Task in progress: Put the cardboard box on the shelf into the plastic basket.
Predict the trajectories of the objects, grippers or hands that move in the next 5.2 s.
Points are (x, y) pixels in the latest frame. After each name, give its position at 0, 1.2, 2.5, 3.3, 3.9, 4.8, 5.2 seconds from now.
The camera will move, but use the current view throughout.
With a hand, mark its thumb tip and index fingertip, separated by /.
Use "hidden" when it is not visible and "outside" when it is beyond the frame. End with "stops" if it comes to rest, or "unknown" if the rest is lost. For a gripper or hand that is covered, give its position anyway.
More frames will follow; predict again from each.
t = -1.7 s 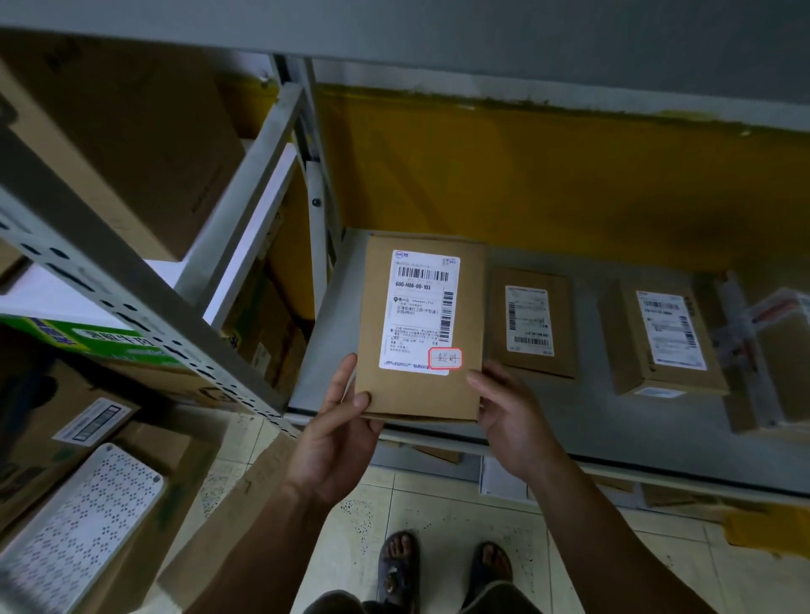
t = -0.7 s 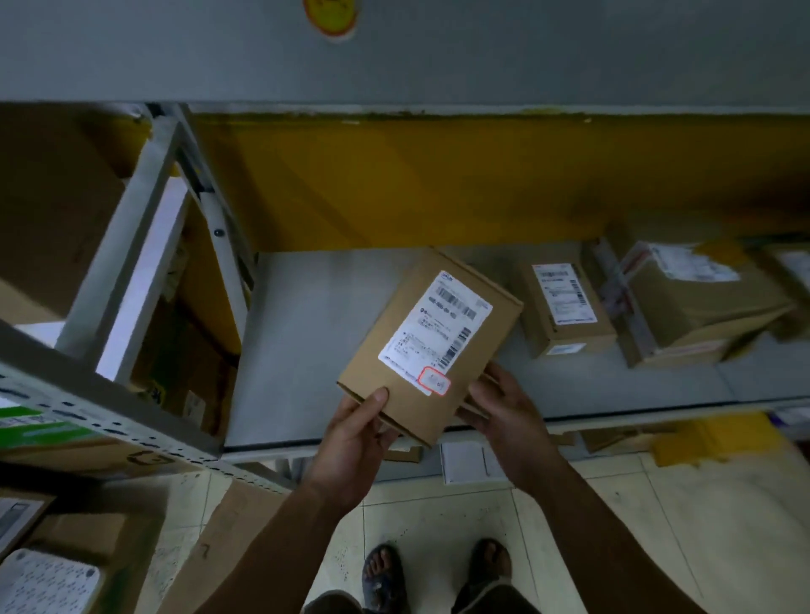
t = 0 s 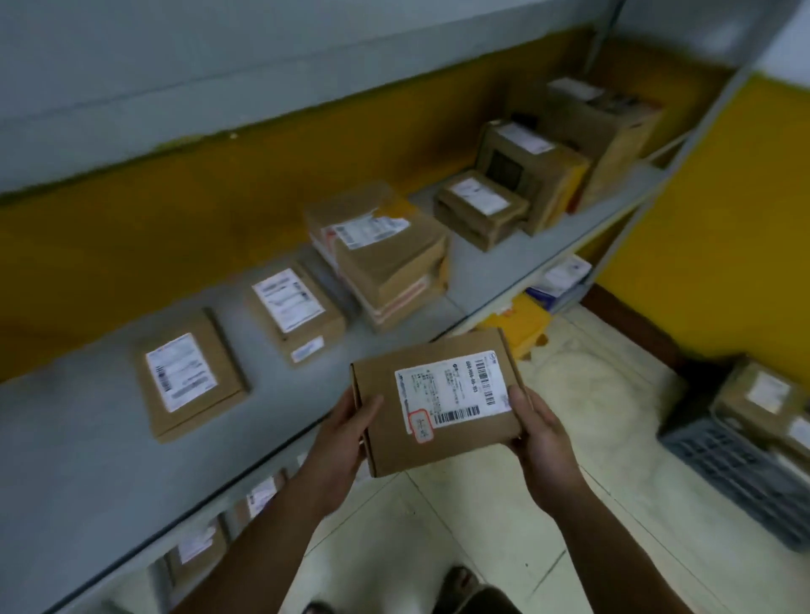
flat brown cardboard box with red sticker: (438, 403) outside outside outside (809, 480) outside outside
left hand: (382, 398)/(387, 379) outside outside (778, 466)/(773, 463) (771, 464)/(763, 458) outside outside
right hand: (512, 392)/(495, 379) outside outside outside outside outside outside

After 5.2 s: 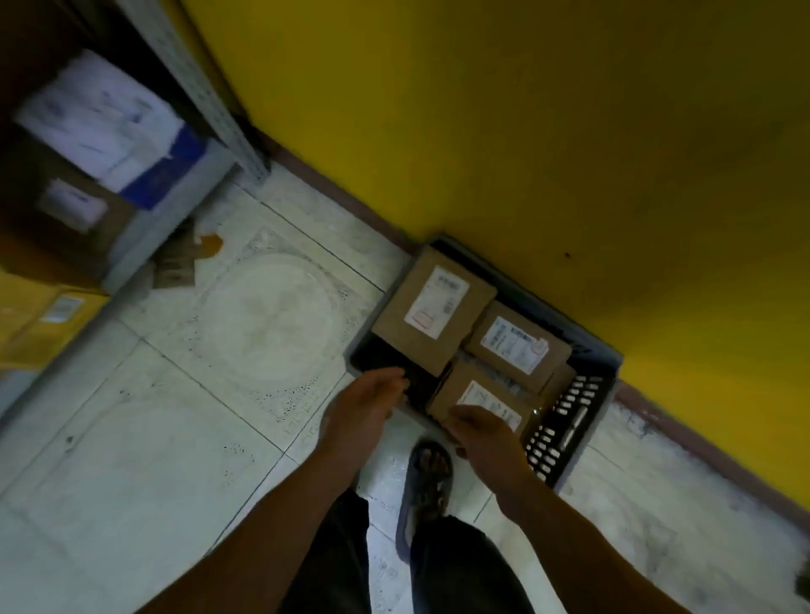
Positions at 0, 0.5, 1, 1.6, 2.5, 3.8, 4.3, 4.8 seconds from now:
white and blue bread carton: (111, 127) (111, 127) (111, 127) (111, 127) (111, 127) (125, 135) (87, 121) (84, 119)
left hand: (398, 383)/(408, 371) (141, 390)/(151, 375) (61, 359)/(55, 342) (116, 218)/(120, 210) (101, 160)/(82, 173) (81, 173)/(93, 171) (37, 181)/(43, 169) (49, 168)/(59, 170)
right hand: (449, 420)/(442, 428) (241, 380)/(225, 372) (143, 338)/(138, 341) (183, 192)/(184, 198) (151, 112)/(162, 103) (143, 98)/(157, 123) (137, 92)/(135, 92) (138, 91)/(140, 85)

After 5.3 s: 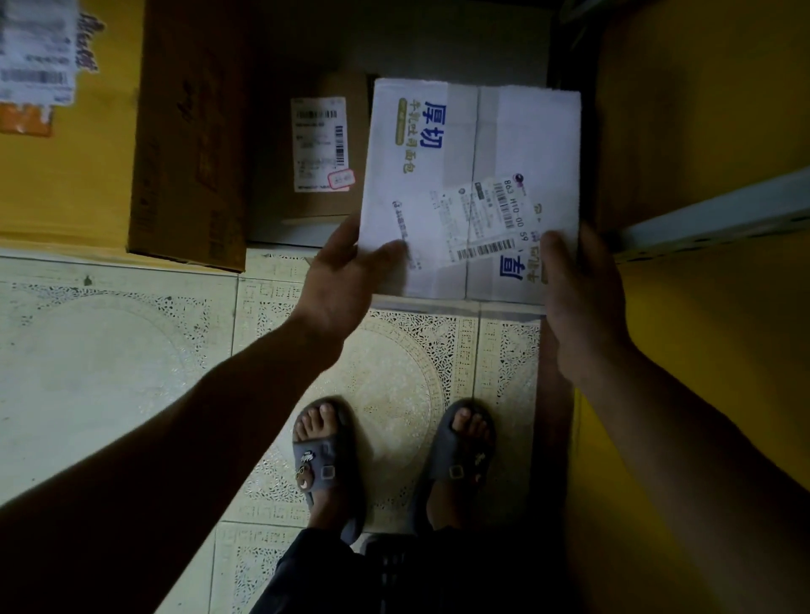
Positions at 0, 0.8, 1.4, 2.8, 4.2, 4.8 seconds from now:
white and blue bread carton: (471, 196) (488, 135) (490, 144) stops
flat brown cardboard box with red sticker: (325, 148) (325, 148) (325, 148) (295, 210) (272, 250) (299, 333)
left hand: (396, 248)/(389, 208) (413, 196)/(420, 158) (299, 241)/(302, 224) (258, 298)/(253, 263) (221, 370)/(254, 324) (167, 378)/(213, 321)
right hand: (548, 229)/(548, 219) (551, 177)/(564, 153) (345, 234)/(359, 192) (382, 271)/(385, 243) (353, 320)/(374, 288) (422, 285)/(430, 244)

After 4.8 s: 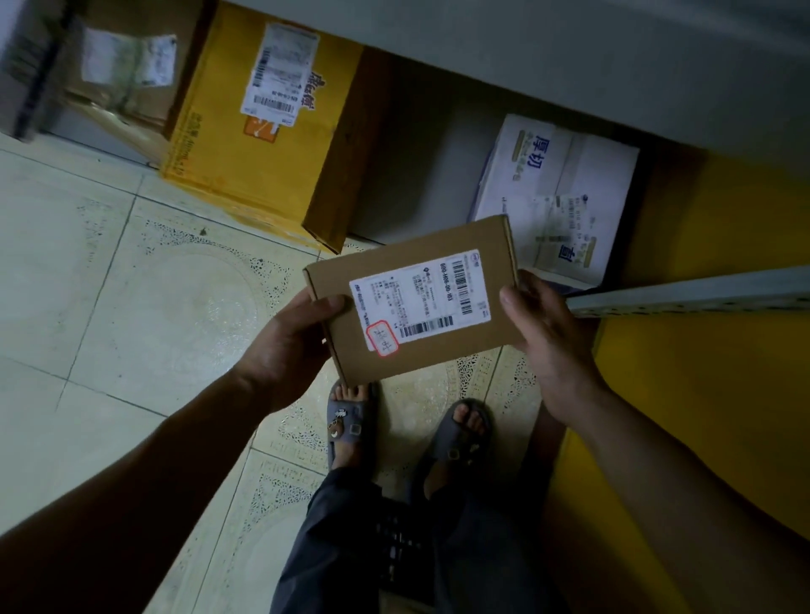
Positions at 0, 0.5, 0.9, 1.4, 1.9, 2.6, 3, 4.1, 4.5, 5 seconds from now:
flat brown cardboard box with red sticker: (416, 300) (387, 311) (329, 337) (357, 498) outside outside outside outside stops
left hand: (342, 306)/(357, 282) (315, 320)/(328, 283) (240, 331)/(273, 289) (288, 461)/(335, 426) outside outside outside outside outside outside
right hand: (500, 288)/(503, 267) (467, 314)/(448, 321) (399, 380)/(388, 371) (405, 588)/(390, 567) outside outside outside outside outside outside

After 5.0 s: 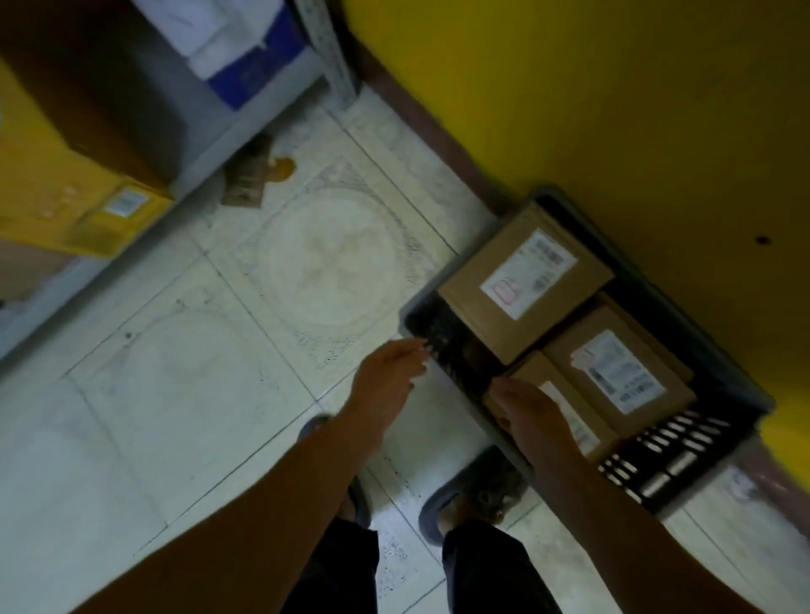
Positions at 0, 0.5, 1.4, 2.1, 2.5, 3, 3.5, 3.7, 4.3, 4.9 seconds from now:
large yellow drink carton: (63, 165) (63, 165) (63, 165) (39, 157) (66, 168) (56, 179) outside outside (35, 177) (20, 136)
left hand: (420, 360)/(430, 347) (162, 378)/(176, 361) outside outside outside outside outside outside outside outside
right hand: (494, 389)/(488, 383) (241, 381)/(239, 374) (23, 160)/(55, 170) (26, 174)/(21, 179) (12, 149)/(53, 152) outside/(25, 167) outside outside outside/(2, 155) (10, 131)/(32, 131)

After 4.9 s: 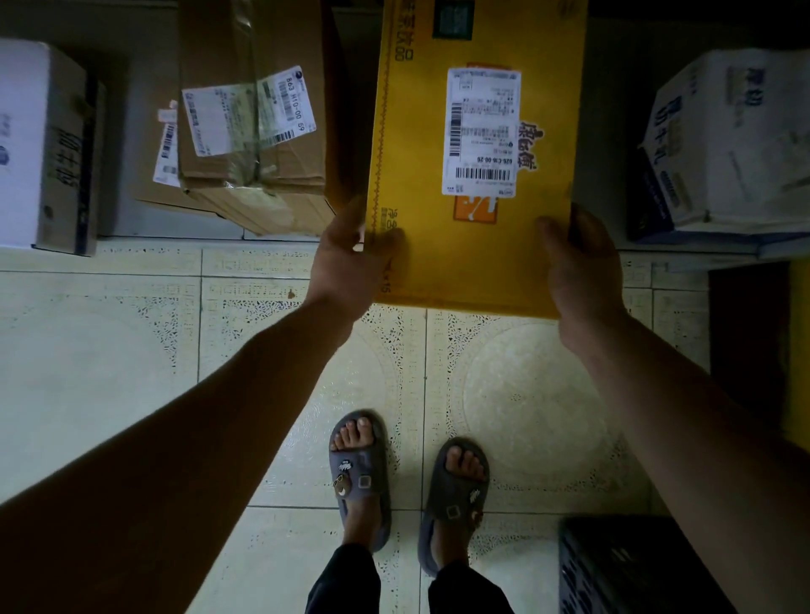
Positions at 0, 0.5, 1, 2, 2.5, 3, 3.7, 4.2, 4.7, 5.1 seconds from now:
large yellow drink carton: (478, 146) (480, 122) (480, 115) stops
taped brown cardboard box: (257, 111) (257, 111) (257, 111) (255, 123) (259, 157) (229, 154) (220, 141) (272, 158) (297, 148) (287, 89)
left hand: (393, 229)/(379, 193) (394, 271)/(401, 254) (355, 236)/(351, 215) (173, 198)/(185, 179) (205, 259)/(208, 209) (143, 293)/(135, 225) (107, 298)/(93, 216) (209, 260)/(210, 199) (239, 245)/(248, 233) (233, 195)/(238, 175)
right hand: (544, 214)/(544, 208) (523, 275)/(523, 278) (470, 255)/(466, 250) (291, 219)/(308, 211) (283, 241)/(304, 206) (271, 295)/(278, 241) (258, 302)/(277, 236) (308, 243)/(321, 206) (312, 256)/(353, 247) (290, 188)/(313, 180)

